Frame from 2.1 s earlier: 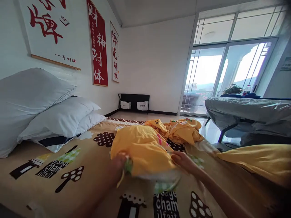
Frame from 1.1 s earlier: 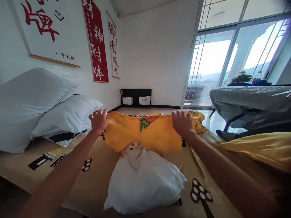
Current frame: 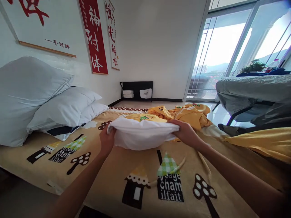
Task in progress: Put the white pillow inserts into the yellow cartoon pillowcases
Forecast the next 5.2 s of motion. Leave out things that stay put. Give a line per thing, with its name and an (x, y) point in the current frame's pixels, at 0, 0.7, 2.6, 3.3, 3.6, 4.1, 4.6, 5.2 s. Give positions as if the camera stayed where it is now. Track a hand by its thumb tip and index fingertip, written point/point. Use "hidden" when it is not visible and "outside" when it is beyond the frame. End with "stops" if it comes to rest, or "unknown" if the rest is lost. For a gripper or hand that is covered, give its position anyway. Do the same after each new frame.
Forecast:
yellow cartoon pillowcase: (145, 119) (145, 119) (145, 123) (147, 124) (146, 126) (146, 128) (147, 128) (138, 115)
white pillow insert: (142, 133) (149, 137) (144, 151) (144, 152) (143, 153) (142, 157) (144, 155) (158, 131)
left hand: (115, 126)/(115, 127) (145, 118)/(145, 123) (152, 123)/(149, 134) (146, 129)/(144, 134) (134, 141)/(135, 140) (138, 144)/(139, 134) (138, 140)/(140, 133) (128, 120)/(130, 115)
right hand: (171, 131)/(165, 125) (152, 116)/(151, 114) (150, 152)/(143, 143) (155, 155)/(149, 145) (154, 156)/(148, 150) (148, 164)/(146, 163) (157, 162)/(149, 155) (171, 122)/(173, 121)

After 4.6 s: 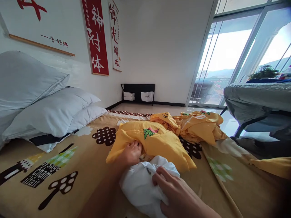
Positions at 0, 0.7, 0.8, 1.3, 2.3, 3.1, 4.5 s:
yellow cartoon pillowcase: (150, 142) (139, 126) (138, 127) (131, 132) (149, 134) (147, 134) (146, 136)
white pillow insert: (146, 183) (165, 149) (169, 147) (169, 139) (146, 166) (148, 169) (144, 169)
left hand: (139, 159)/(141, 148) (127, 133)/(130, 126) (128, 134)/(128, 130) (143, 147)/(139, 156) (138, 136)/(137, 140) (146, 145)/(147, 147) (140, 138)/(137, 143)
right hand: (167, 203)/(154, 188) (186, 141)/(187, 139) (191, 136)/(191, 134) (184, 131)/(189, 130) (151, 165)/(144, 166) (145, 160)/(143, 163) (138, 155)/(134, 154)

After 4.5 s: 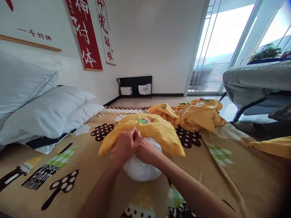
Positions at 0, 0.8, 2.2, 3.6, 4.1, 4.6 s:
yellow cartoon pillowcase: (143, 129) (143, 129) (142, 135) (142, 136) (141, 135) (143, 135)
white pillow insert: (143, 162) (145, 162) (147, 178) (151, 170) (151, 167) (147, 157)
left hand: (137, 132)/(134, 138) (136, 140)/(135, 143) (144, 143)/(148, 141) (150, 146)/(152, 144) (156, 168)/(154, 146) (138, 137)/(142, 136)
right hand: (136, 149)/(133, 148) (139, 147)/(138, 148) (163, 185)/(152, 167) (167, 174)/(170, 176) (170, 149)/(171, 154) (170, 166)/(167, 167)

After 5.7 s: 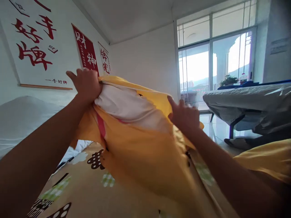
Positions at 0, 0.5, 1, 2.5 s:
yellow cartoon pillowcase: (139, 145) (157, 207) (163, 207) hidden
white pillow insert: (130, 108) (145, 171) hidden hidden
left hand: (102, 76)/(94, 82) (102, 164)/(104, 165) (106, 152)/(106, 152) unknown
right hand: (169, 113)/(168, 100) (181, 160)/(165, 154) (203, 142)/(200, 143) unknown

